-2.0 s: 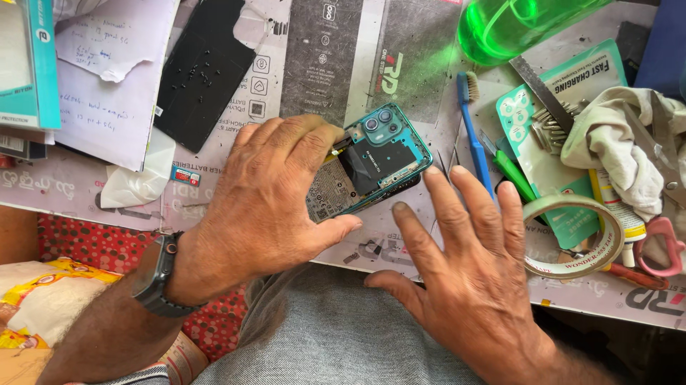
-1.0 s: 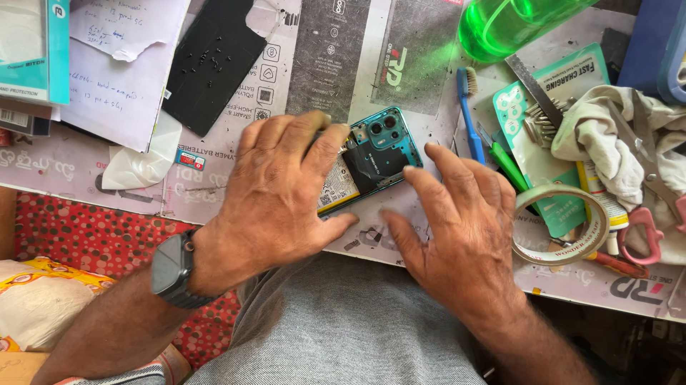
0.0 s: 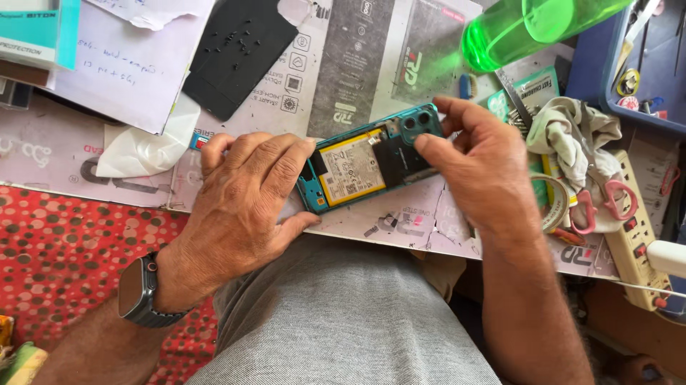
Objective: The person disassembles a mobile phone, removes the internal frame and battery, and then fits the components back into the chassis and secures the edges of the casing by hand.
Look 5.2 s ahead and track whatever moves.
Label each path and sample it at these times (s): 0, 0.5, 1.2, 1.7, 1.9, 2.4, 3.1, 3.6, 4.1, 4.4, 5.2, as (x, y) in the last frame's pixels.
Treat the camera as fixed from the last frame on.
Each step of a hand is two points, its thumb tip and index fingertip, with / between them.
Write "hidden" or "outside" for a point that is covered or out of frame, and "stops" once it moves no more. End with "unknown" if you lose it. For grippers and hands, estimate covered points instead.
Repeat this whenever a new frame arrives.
teal smartphone with back cover removed: (372, 158) (370, 160) (360, 183) (353, 156) (355, 152) (363, 157) (377, 155) (395, 173) (387, 178) (386, 181) (364, 156)
left hand: (313, 224)/(310, 141) (324, 240)/(305, 136) (282, 130)/(398, 139) (266, 162)/(367, 110) (266, 161)/(366, 104) (288, 161)/(378, 105) (381, 200)/(378, 106) (389, 209)/(400, 123) (388, 210)/(401, 128) (390, 209)/(405, 134) (358, 201)/(384, 132)
right hand: (420, 142)/(436, 99) (418, 145)/(420, 99) (404, 130)/(426, 64) (358, 244)/(384, 161) (364, 238)/(388, 161) (363, 241)/(397, 156) (360, 245)/(406, 155) (397, 171)/(417, 102) (367, 141)/(363, 116) (360, 132)/(362, 123) (418, 222)/(475, 138)

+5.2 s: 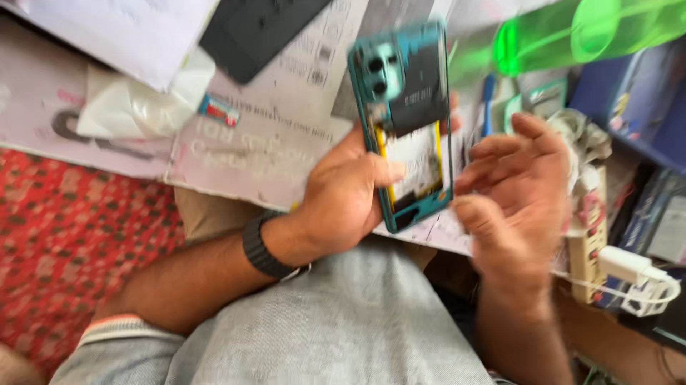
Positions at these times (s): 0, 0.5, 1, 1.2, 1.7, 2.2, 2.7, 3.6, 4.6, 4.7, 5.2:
teal smartphone with back cover removed: (405, 126) (400, 113) (395, 109) (403, 111) (414, 106) (427, 114) (417, 107) (414, 110) (395, 144) (388, 149) (369, 162)
left hand: (392, 174)/(429, 105) (399, 167)/(428, 73) (397, 164)/(430, 72) (405, 171)/(433, 79) (396, 151)/(405, 121) (402, 158)/(416, 131) (390, 155)/(399, 132) (390, 151)/(397, 131) (361, 182)/(376, 86) (348, 177)/(366, 110) (320, 168)/(343, 149)
right hand: (459, 202)/(521, 126) (403, 221)/(444, 142) (406, 211)/(439, 137) (414, 212)/(446, 134) (430, 210)/(463, 128) (430, 209)/(471, 131) (426, 205)/(470, 129) (421, 204)/(463, 127) (436, 228)/(426, 149) (438, 226)/(418, 153) (434, 219)/(406, 161)

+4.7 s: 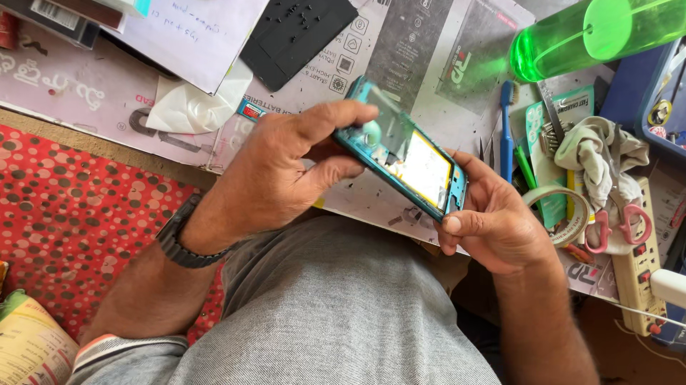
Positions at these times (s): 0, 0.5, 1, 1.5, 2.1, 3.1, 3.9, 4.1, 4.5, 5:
teal smartphone with back cover removed: (402, 150) (386, 163) (385, 158) (377, 152) (377, 149) (379, 144) (390, 146) stops
left hand: (363, 171)/(375, 110) (339, 165)/(359, 147) (338, 157)/(363, 136) (339, 142)/(365, 125) (348, 148)/(367, 125) (348, 147)/(367, 119) (340, 134)/(366, 114) (345, 128)/(368, 111) (342, 127)/(370, 109) (338, 126)/(359, 106)
right hand: (452, 223)/(435, 158) (449, 218)/(425, 166) (443, 215)/(439, 164) (408, 188)/(422, 168) (398, 176)/(411, 161) (402, 168)/(417, 156) (420, 178)/(442, 156) (432, 178)/(458, 156) (434, 182)/(456, 163) (443, 174)/(460, 161)

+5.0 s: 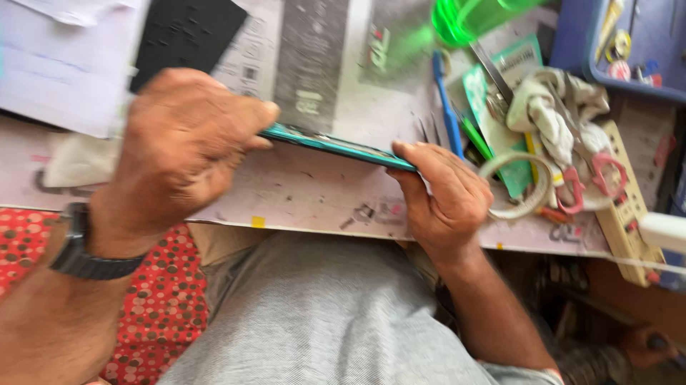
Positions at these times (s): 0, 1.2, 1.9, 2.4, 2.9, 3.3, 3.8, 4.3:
teal smartphone with back cover removed: (324, 143) (327, 151) (332, 127) (332, 131) (334, 144) (333, 157) (335, 160) (330, 165)
left hand: (257, 136)/(266, 112) (228, 129)/(227, 94) (239, 146)/(241, 94) (243, 154)/(243, 101) (254, 169)/(261, 130) (256, 170)/(258, 148) (251, 160)/(270, 145) (248, 163)/(267, 143)
right hand: (393, 161)/(404, 144) (402, 174)/(402, 170) (419, 187)/(418, 118) (410, 176)/(403, 137) (405, 171)/(401, 151) (402, 182)/(402, 163) (403, 166)/(402, 148) (395, 169)/(398, 154)

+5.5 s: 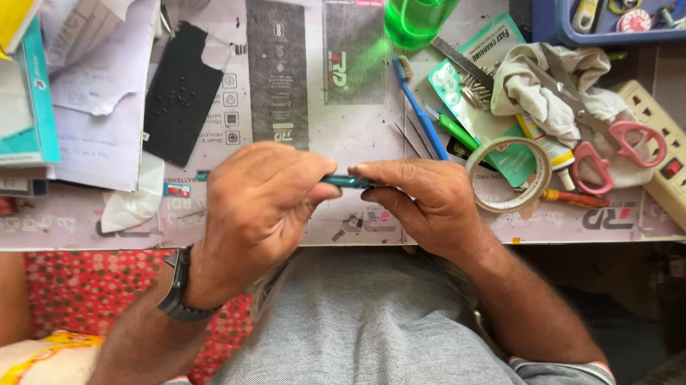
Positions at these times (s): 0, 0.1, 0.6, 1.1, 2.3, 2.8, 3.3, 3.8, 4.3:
teal smartphone with back cover removed: (287, 179) (285, 178) (283, 182) (286, 187) (297, 186) (294, 185) (268, 189) (260, 188) (248, 192)
left hand: (337, 190)/(327, 165) (336, 192)/(328, 161) (355, 200)/(345, 170) (365, 192)/(355, 168) (297, 197)/(295, 185) (286, 208)/(270, 179) (260, 206)/(245, 190) (258, 207)/(240, 185) (242, 212)/(227, 192)
right hand: (365, 193)/(358, 167) (366, 191)/(358, 165) (365, 188)/(360, 165) (363, 185)/(359, 167) (333, 194)/(331, 175) (322, 190)/(319, 173) (294, 193)/(289, 180) (286, 194)/(282, 175) (278, 197)/(272, 181)

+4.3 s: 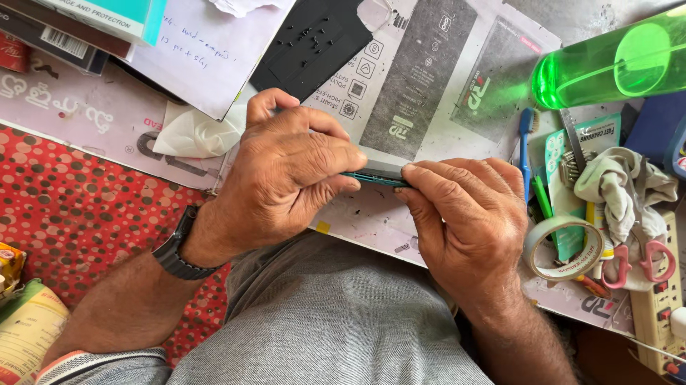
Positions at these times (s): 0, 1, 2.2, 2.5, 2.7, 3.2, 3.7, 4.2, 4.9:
teal smartphone with back cover removed: (377, 173) (376, 172) (531, 221) (525, 229) (533, 235) (517, 190) (421, 181) (407, 185) (408, 188)
left hand: (360, 190)/(363, 165) (356, 199)/(359, 159) (531, 267)/(544, 243) (501, 256)/(530, 218) (504, 252)/(526, 222) (516, 187)/(515, 164) (383, 169)/(396, 146) (376, 185)/(388, 165) (391, 199)/(397, 178)
right hand: (399, 189)/(410, 174) (408, 186)/(418, 172) (539, 258)/(553, 234) (554, 261)/(563, 233) (572, 262)/(567, 233) (528, 196)/(555, 155) (448, 200)/(460, 185) (427, 212)/(442, 186) (413, 203)/(425, 193)

